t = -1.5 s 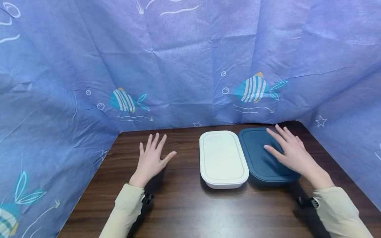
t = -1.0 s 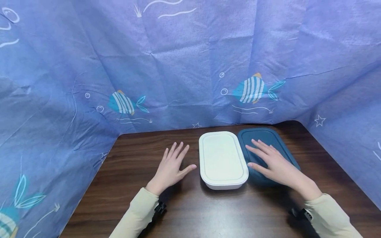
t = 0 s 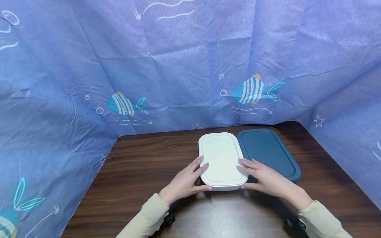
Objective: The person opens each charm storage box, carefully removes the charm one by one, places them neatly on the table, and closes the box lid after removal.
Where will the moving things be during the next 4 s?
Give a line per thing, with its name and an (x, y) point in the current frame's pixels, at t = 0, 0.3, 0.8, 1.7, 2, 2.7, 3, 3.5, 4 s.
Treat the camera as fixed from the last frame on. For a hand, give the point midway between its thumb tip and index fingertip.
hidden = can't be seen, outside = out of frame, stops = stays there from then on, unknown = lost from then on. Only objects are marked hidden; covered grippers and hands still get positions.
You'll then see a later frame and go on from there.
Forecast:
white box lid: (223, 159) (223, 159) (222, 159) (222, 158) (222, 155) (220, 148) (219, 142) (209, 132) (194, 127)
left hand: (211, 177) (210, 177) (210, 177) (208, 176) (209, 171) (206, 160) (204, 156) (187, 140) (168, 133)
right hand: (241, 179) (240, 180) (241, 181) (239, 182) (241, 175) (240, 153) (239, 145) (230, 136) (216, 124)

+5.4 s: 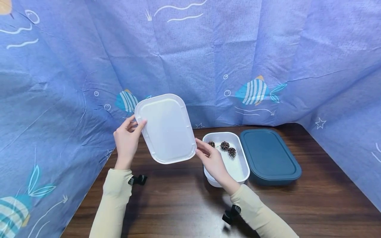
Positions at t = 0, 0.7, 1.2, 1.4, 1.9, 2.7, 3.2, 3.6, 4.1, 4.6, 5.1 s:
white box lid: (166, 128) (170, 141) (174, 150) (175, 152) (179, 156) (181, 161) stops
left hand: (140, 117) (146, 127) (153, 137) (155, 139) (160, 143) (165, 149) (165, 152) (165, 153) (166, 153) (163, 148) (171, 134)
right hand: (195, 145) (191, 156) (190, 165) (188, 168) (190, 172) (193, 178) (194, 180) (194, 181) (193, 181) (189, 177) (203, 162)

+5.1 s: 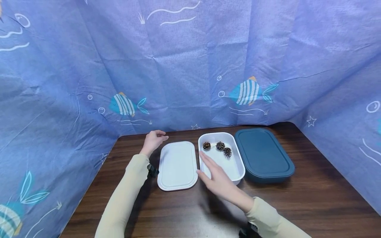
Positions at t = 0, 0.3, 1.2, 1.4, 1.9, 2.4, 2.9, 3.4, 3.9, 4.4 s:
left hand: (166, 136) (180, 128) (225, 120) (233, 122) (242, 132) (242, 134) (242, 134) (242, 134) (243, 133) (244, 129)
right hand: (199, 162) (224, 152) (270, 162) (270, 166) (266, 176) (268, 176) (267, 177) (267, 178) (266, 178) (269, 175)

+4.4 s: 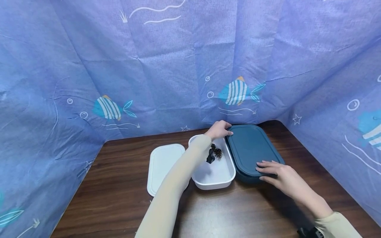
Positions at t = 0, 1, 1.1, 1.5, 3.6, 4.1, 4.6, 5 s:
dark teal box lid: (254, 149) (263, 134) (265, 134) (269, 133) (308, 138) (301, 146) (299, 151) (299, 153)
left hand: (234, 129) (238, 111) (239, 111) (246, 106) (298, 171) (301, 182) (299, 184) (300, 190)
right hand: (260, 176) (275, 159) (277, 158) (292, 152) unknown

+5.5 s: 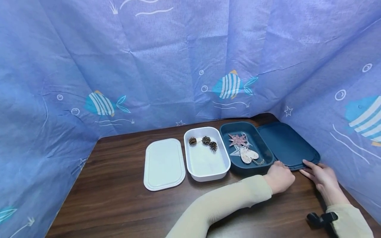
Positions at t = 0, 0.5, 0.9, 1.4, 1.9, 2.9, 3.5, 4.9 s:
left hand: (291, 181) (290, 181) (291, 180) (291, 179) (294, 178) (219, 147) (192, 158) (190, 137)
right hand: (314, 162) (319, 161) (316, 162) (318, 160) (317, 158) (278, 136) (262, 138) (259, 140)

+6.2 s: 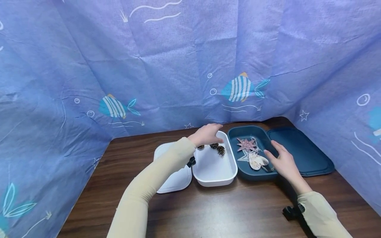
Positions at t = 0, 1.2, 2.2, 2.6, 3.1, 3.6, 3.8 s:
pine cone charm: (221, 151) (224, 150) (217, 132) (193, 127) (157, 124) (140, 132) (143, 138)
left hand: (224, 134) (223, 156) (220, 135) (197, 129) (161, 126) (144, 133) (145, 139)

